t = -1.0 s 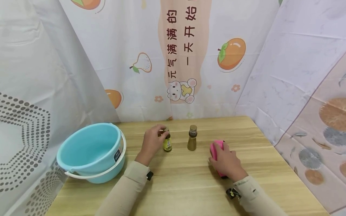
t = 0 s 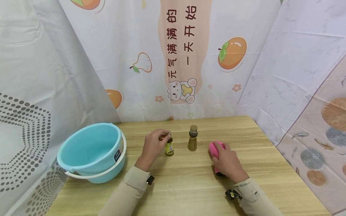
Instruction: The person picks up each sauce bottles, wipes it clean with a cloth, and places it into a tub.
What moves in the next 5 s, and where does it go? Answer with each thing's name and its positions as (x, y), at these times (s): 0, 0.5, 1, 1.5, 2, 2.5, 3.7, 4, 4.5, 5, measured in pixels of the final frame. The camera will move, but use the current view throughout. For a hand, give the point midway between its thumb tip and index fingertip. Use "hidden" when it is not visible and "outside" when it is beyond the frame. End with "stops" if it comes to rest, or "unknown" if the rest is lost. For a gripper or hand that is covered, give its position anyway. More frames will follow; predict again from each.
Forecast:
small sauce bottle with yellow label: (169, 145) (171, 147) (173, 148) stops
pink cloth: (216, 157) (209, 157) (202, 155) (194, 153) (190, 151) (187, 151) (187, 157) (187, 158) (187, 157) (187, 153)
right hand: (213, 151) (205, 149) (197, 147) (187, 143) (184, 142) (181, 143) (180, 149) (180, 151) (180, 149) (180, 145)

